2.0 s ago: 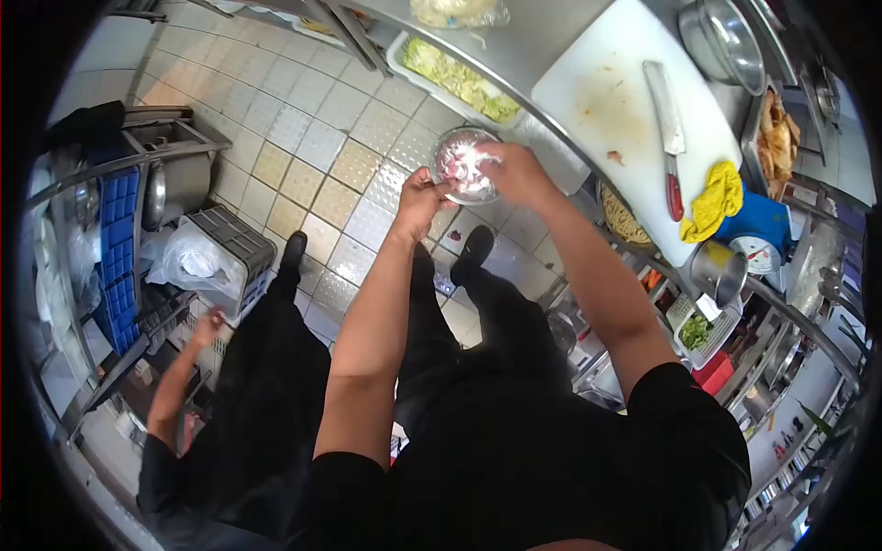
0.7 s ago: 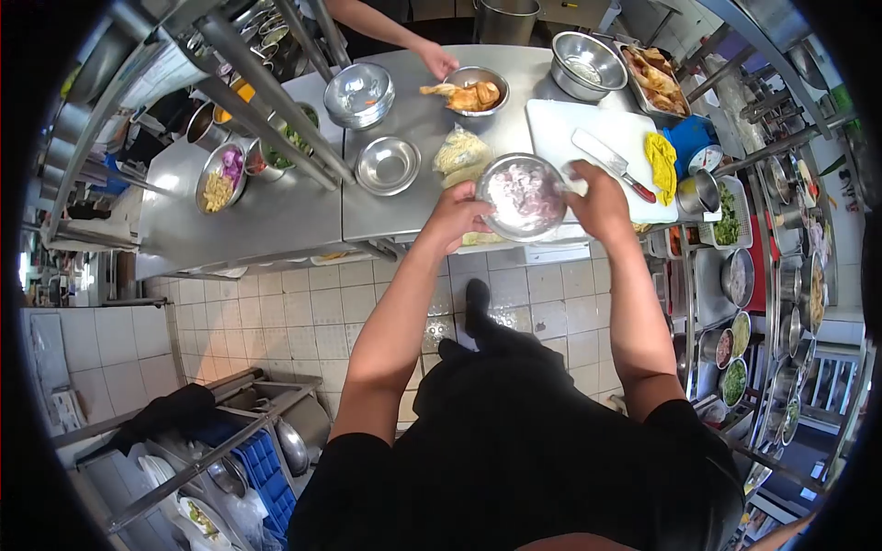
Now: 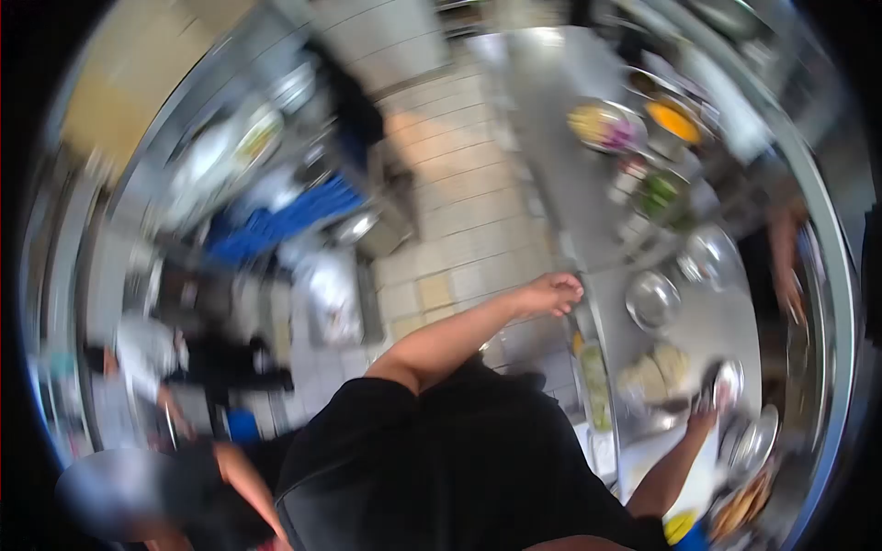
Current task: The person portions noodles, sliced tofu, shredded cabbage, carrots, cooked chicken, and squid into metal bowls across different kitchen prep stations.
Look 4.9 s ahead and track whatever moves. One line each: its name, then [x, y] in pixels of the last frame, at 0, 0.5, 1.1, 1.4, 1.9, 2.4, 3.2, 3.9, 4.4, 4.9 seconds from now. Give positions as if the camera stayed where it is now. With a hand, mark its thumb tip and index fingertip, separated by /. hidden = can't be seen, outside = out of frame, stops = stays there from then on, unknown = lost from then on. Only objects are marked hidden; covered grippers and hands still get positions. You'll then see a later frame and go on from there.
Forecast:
small steel bowl of raw meat and starch: [725, 386] [671, 401] hidden hidden hidden hidden hidden hidden hidden hidden
left hand: [581, 292]/[581, 291] [338, 336]/[339, 340] [259, 280]/[265, 282] [238, 373]/[242, 373] [207, 441]/[213, 448] [220, 422]/[228, 427] [212, 346]/[220, 343] [238, 327]/[241, 333] [216, 355]/[221, 354] [218, 350]/[227, 350]
right hand: [721, 400]/[718, 392] [638, 285]/[642, 280] [420, 264]/[432, 262] [309, 230]/[312, 233] [167, 294]/[163, 293] [143, 348]/[143, 348] [149, 332]/[148, 336] [156, 323]/[155, 323] [132, 353]/[133, 353] [163, 381]/[164, 383]

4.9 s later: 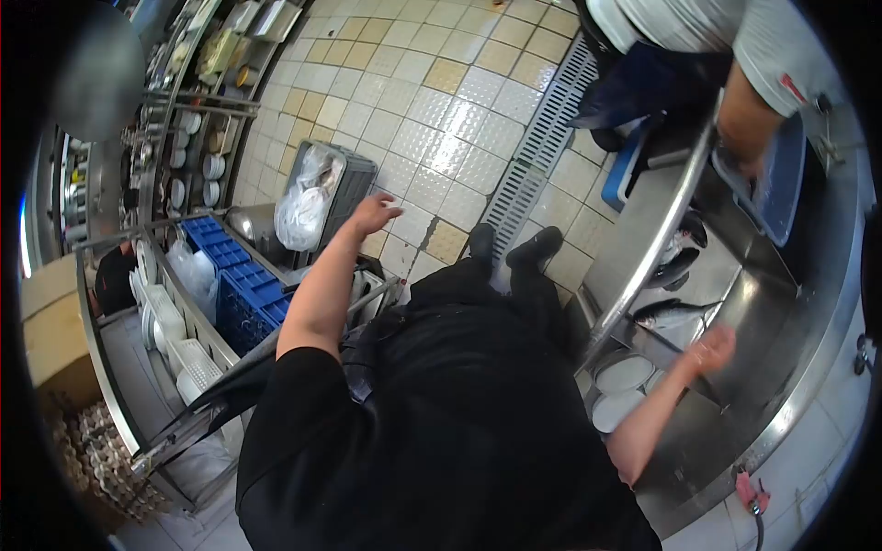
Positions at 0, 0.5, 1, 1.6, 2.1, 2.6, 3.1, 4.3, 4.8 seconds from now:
left hand: [402, 212]/[394, 203] [494, 250]/[485, 248] [542, 222]/[544, 229] [546, 231]/[535, 238] [552, 247]/[542, 254] [546, 241]/[540, 251] [464, 206]/[464, 218] [315, 193]/[325, 200] [178, 124]/[175, 128]
right hand: [725, 332]/[732, 330] [656, 234]/[690, 226] [657, 240]/[692, 230] [660, 239]/[692, 229] [663, 239]/[693, 227] [666, 239]/[695, 229] [667, 241]/[696, 231] [271, 27]/[284, 28] outside

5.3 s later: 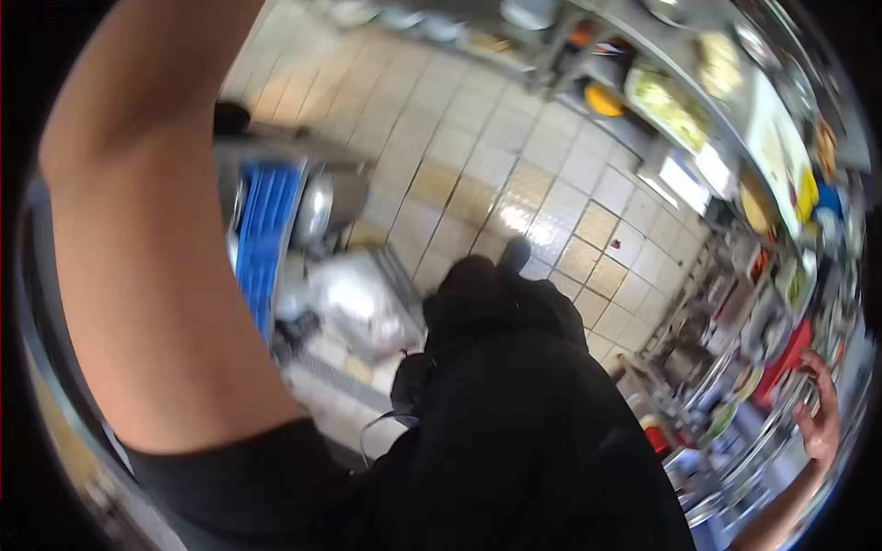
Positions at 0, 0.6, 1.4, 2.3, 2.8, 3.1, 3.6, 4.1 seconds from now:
steel mixing bowl: hidden hidden hidden outside outside outside [801, 148] [745, 56]
clear plastic noodle bag: [721, 79] [721, 79] [721, 79] [723, 80] [724, 90] [742, 90] stops
portion of yellow noodles: [721, 79] [721, 79] [721, 79] [723, 79] [723, 89] [741, 88] stops
right hand: [797, 408]/[806, 360] [759, 144]/[751, 118] outside [713, 61]/[742, 77] [732, 88]/[755, 90] [770, 97]/[782, 100] [799, 175]/[788, 167] [761, 102]/[772, 97]

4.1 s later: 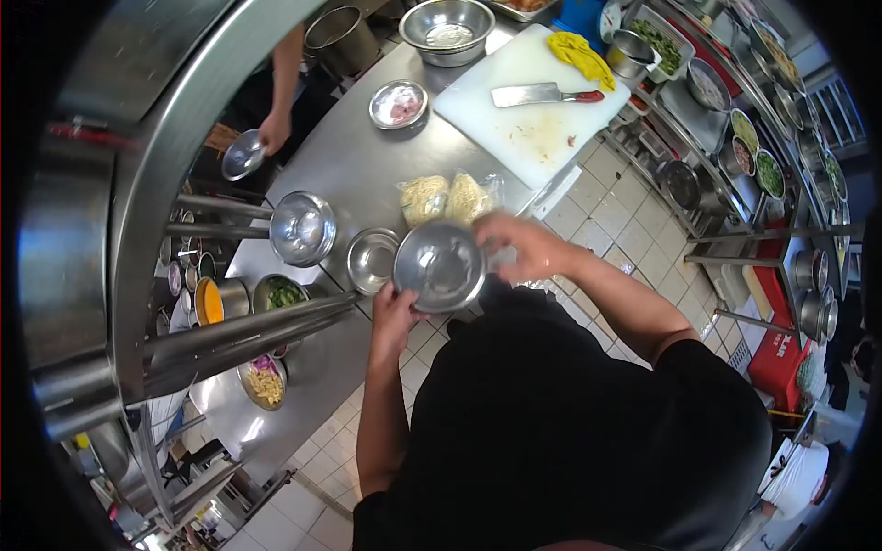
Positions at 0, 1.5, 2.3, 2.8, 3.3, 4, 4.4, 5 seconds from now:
steel mixing bowl: [440, 266] [419, 279] [410, 271] [429, 153] [444, 155] [426, 297] [313, 416] [271, 432]
clear plastic noodle bag: [470, 198] [377, 304] [506, 253] [490, 278] [484, 216] [445, 321] [422, 383] [336, 331]
portion of yellow noodles: [467, 200] [382, 309] [412, 269] [429, 152] [447, 153] [427, 294] [311, 418] [269, 434]
left hand: [415, 289]/[418, 280] [406, 300]/[408, 294] [397, 291]/[398, 281] [417, 169]/[413, 170] [356, 235]/[349, 230] [406, 341]/[406, 335] [336, 429]/[335, 425] [287, 440]/[294, 432]
right hand: [498, 261]/[489, 227] [376, 281]/[386, 273] [527, 200]/[532, 198] [478, 226]/[478, 226] [482, 174]/[482, 184] [460, 278]/[452, 269] [413, 361]/[425, 356] [357, 305]/[356, 303]

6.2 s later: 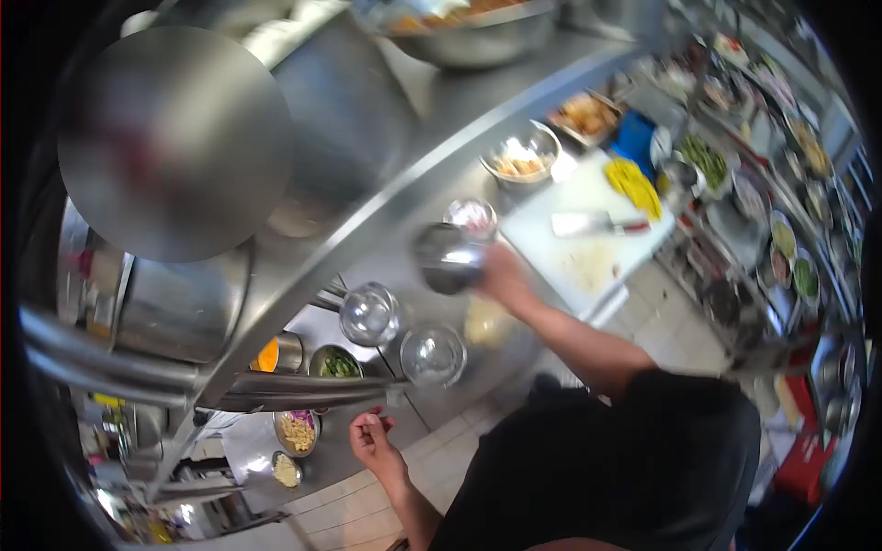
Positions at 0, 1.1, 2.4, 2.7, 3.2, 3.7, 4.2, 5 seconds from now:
steel mixing bowl: [449, 258] [359, 421] [357, 379] [360, 382] [286, 419] [278, 425] [243, 420] [251, 405]
white tofu slices: hidden [175, 34] [315, 454] [330, 435] [270, 465] [265, 466] [230, 477] [250, 447]
handful of white fish balls: hidden hidden hidden hidden hidden hidden [87, 279] [227, 460]
left hand: [368, 419]/[370, 416] [321, 499]/[282, 474] [307, 505]/[242, 454] [313, 493]/[255, 459] [269, 515]/[227, 475] [273, 514]/[234, 471] [230, 517]/[202, 466] [220, 496]/[199, 467]
right hand: [478, 274]/[480, 266] [169, 60]/[193, 38] [78, 383]/[85, 327] [62, 352]/[74, 307] unknown

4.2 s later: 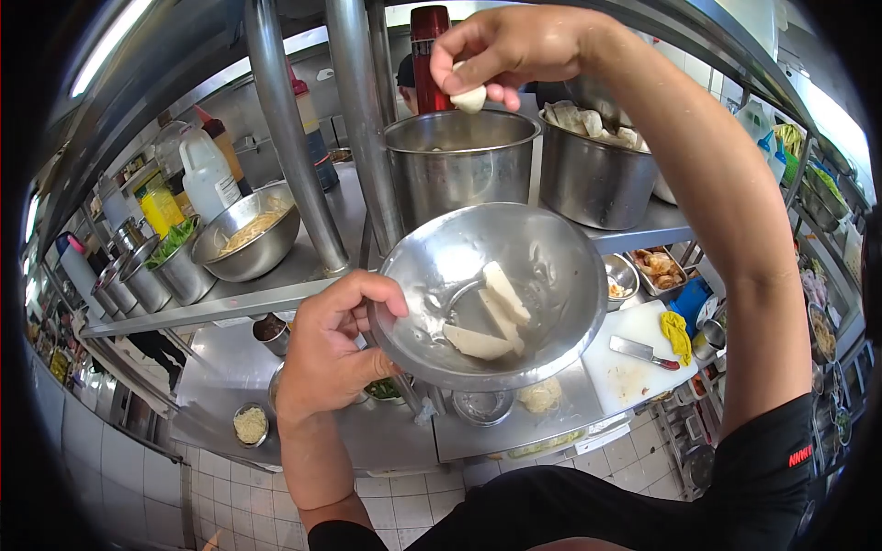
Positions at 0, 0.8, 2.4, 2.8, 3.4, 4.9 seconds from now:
steel mixing bowl: [489, 295] [481, 297] [680, 364] [641, 422] [539, 498] [530, 439]
white tofu slices: [493, 315] [502, 311] [685, 362] [642, 429] [536, 499] hidden
handful of white fish balls: [469, 96] [457, 313] [674, 372] [631, 434] [536, 507] hidden
handful of brown cooked pieces: hidden hidden hidden [635, 429] [543, 503] hidden
left hand: [420, 368]/[401, 306] [422, 340]/[385, 308] [673, 409]/[666, 390] [639, 460]/[630, 449] [539, 517]/[532, 514] [526, 452]/[523, 452]
right hand: [453, 88]/[456, 95] [414, 166]/[409, 169] [762, 136]/[751, 139] [653, 409]/[644, 397] [543, 454]/[545, 439] [547, 426]/[541, 416]

